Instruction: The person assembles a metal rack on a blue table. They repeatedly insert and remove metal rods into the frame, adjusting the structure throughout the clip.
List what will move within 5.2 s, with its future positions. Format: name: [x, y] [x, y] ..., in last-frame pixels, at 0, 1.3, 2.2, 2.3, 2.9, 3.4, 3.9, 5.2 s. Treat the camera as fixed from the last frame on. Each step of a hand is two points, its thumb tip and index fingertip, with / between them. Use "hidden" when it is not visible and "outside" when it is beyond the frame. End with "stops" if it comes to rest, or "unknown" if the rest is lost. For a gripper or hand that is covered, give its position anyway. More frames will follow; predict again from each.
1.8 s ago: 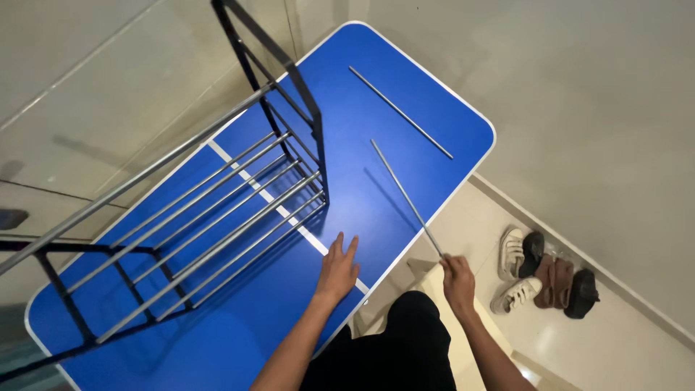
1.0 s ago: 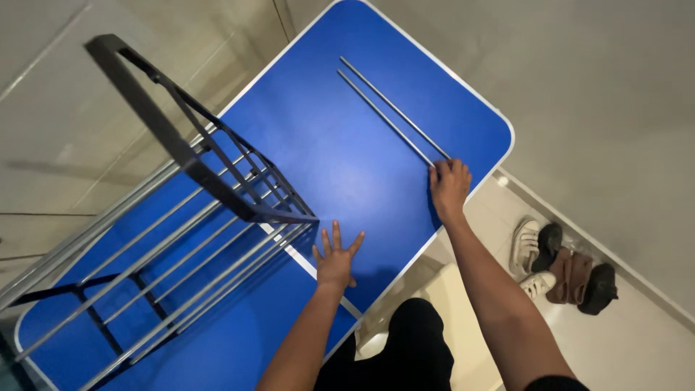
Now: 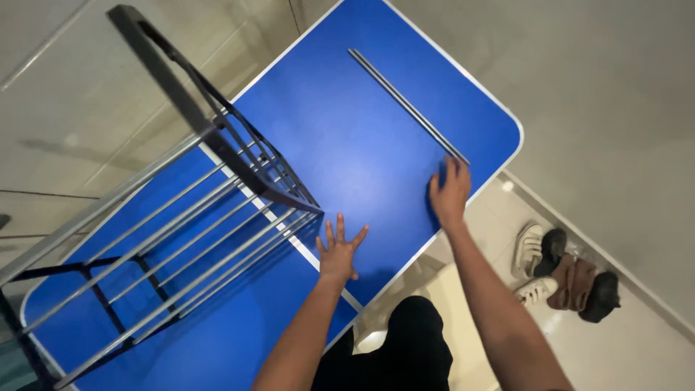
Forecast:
silver metal rod: [109, 201] [109, 201] [80, 284] [69, 290] [40, 353] [40, 353] [124, 273] outside
left hand: [354, 280]/[367, 225] outside outside outside outside [226, 234]/[209, 206] [257, 117]/[249, 110] unknown
right hand: [436, 175]/[446, 157] [246, 310]/[235, 297] outside outside [174, 301]/[157, 293] [325, 101]/[314, 93] [268, 122]/[265, 128] [384, 287]/[357, 258]

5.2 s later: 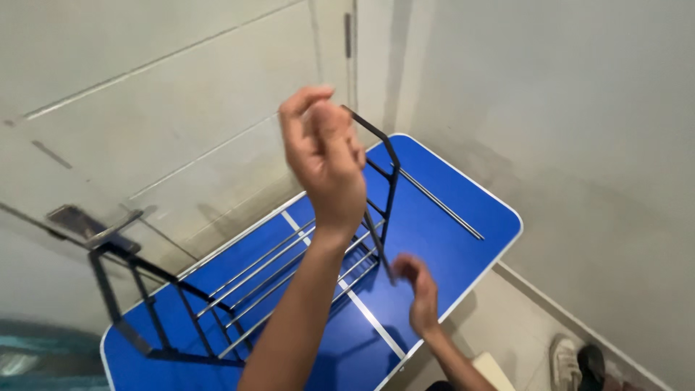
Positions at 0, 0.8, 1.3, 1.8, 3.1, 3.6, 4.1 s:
silver metal rod: [367, 217] [445, 268] [436, 207] [429, 184] [433, 194] stops
left hand: [325, 105]/[330, 92] [407, 295]/[400, 272] [403, 306]/[401, 286] [402, 311]/[400, 292] [401, 308]/[403, 291] [353, 334]/[354, 326] [224, 376]/[209, 369]
right hand: [421, 274]/[400, 259] [496, 334]/[493, 324] [475, 251]/[477, 246] [462, 219]/[470, 210] [461, 217]/[468, 206] [393, 279]/[394, 268] [255, 342]/[244, 331]

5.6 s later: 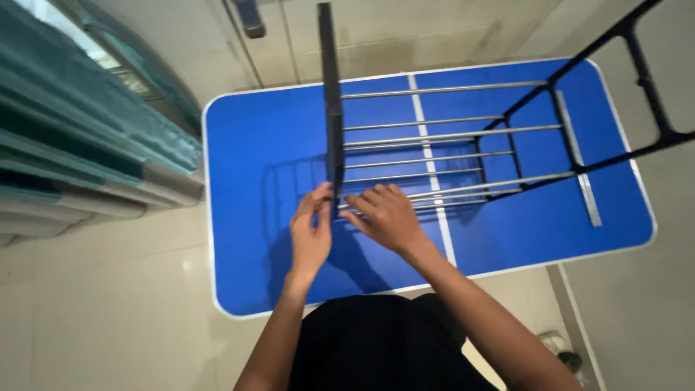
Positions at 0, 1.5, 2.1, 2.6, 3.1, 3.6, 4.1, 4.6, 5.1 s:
silver metal rod: [456, 191] [411, 203] [482, 192] [486, 244] [542, 230] [559, 158] [569, 144] [568, 150] [569, 153]
left hand: [325, 205]/[322, 186] [545, 173]/[549, 167] [572, 146]/[586, 138] [505, 181]/[515, 178] [481, 251]/[491, 237] [471, 259]/[483, 245] stops
right hand: [342, 215]/[348, 198] [557, 171]/[555, 158] [551, 178]/[564, 165] [510, 319]/[509, 308] [558, 295]/[562, 290] [586, 215]/[592, 209] [597, 189]/[619, 184] [595, 192]/[612, 181] [598, 193]/[614, 188]

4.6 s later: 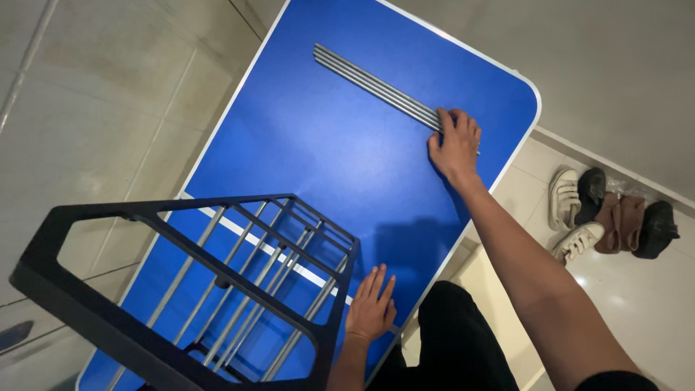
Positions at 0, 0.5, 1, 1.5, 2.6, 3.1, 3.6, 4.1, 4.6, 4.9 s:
silver metal rod: [394, 88] [396, 92] [395, 127] [403, 174] [430, 204] [420, 196] [396, 133] [386, 83] [392, 90] [396, 85]
silver metal rod: [392, 92] [394, 96] [391, 128] [398, 181] [427, 205] [418, 199] [392, 138] [381, 93] [385, 91] [389, 86]
silver metal rod: [390, 96] [392, 100] [389, 130] [396, 183] [424, 207] [413, 203] [389, 140] [379, 98] [382, 95] [387, 90]
silver metal rod: [388, 100] [390, 104] [387, 133] [393, 188] [422, 212] [410, 207] [386, 144] [379, 103] [384, 99] [387, 94]
left hand: [391, 300]/[393, 275] [388, 303]/[391, 277] [377, 297]/[380, 277] [416, 176]/[407, 177] [447, 209]/[434, 221] [395, 173]/[397, 174] [433, 180]/[415, 152] [438, 134]/[420, 105] [443, 128]/[406, 101] [445, 125]/[412, 97]
right hand: [435, 134]/[439, 110] [437, 135]/[446, 117] [436, 181]/[444, 177] [419, 255]/[420, 244] [404, 237]/[409, 235] [462, 260]/[466, 264] [442, 179]/[456, 177] [448, 132]/[452, 106] stops

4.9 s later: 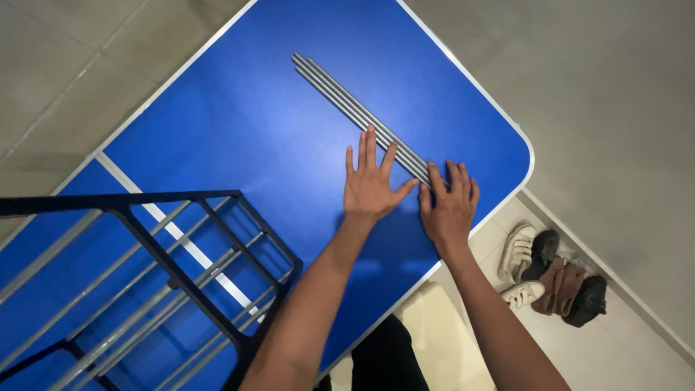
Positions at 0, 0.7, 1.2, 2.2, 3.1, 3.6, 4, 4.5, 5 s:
silver metal rod: [380, 123] [379, 126] [386, 125] [381, 121] [385, 123] [382, 123] [387, 136] stops
silver metal rod: [372, 122] [374, 127] [381, 127] [378, 124] [382, 126] [378, 126] [384, 139] stops
silver metal rod: [369, 125] [370, 129] [376, 129] [373, 126] [379, 131] [374, 129] [380, 143] stops
silver metal rod: [368, 130] [369, 136] [375, 135] [371, 133] [375, 136] [370, 133] [377, 146] stops
left hand: [417, 181]/[393, 141] [418, 161]/[396, 129] [412, 155]/[395, 128] [415, 160]/[405, 139] [426, 180]/[430, 159] [426, 179]/[429, 163] [414, 180]/[417, 162] [285, 359]/[283, 349] outside
right hand: [423, 186]/[431, 163] [435, 187]/[447, 167] [450, 188]/[464, 169] [503, 202]/[501, 171] [510, 206]/[506, 176] [507, 209]/[505, 180] [502, 224]/[498, 202] [379, 307]/[381, 289] [258, 338]/[254, 321]

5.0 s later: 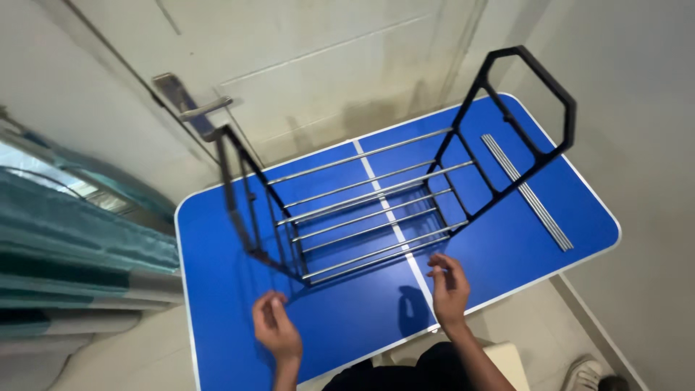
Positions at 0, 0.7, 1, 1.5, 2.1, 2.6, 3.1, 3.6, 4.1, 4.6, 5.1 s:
silver metal rod: [376, 192] [376, 192] [359, 212] [352, 221] [363, 213] [349, 212] [344, 218] [397, 228] [479, 290] [510, 318] [511, 269]
left hand: [275, 301]/[272, 293] [275, 258]/[267, 240] [262, 259]/[265, 244] [250, 260]/[251, 250] [373, 285]/[373, 273] [438, 208]/[441, 188] [430, 201]/[451, 184] [458, 188]/[485, 161] [451, 294]/[455, 275] [524, 294]/[518, 254] [469, 307]/[475, 289]
right hand: [436, 267]/[436, 255] [295, 259]/[285, 244] [266, 259]/[267, 253] [278, 265]/[283, 256] [506, 189]/[486, 184] [447, 197]/[438, 191] [459, 192]/[444, 187] [454, 195]/[444, 192] [463, 308]/[454, 294] [499, 381]/[500, 370] [525, 352]/[529, 340]

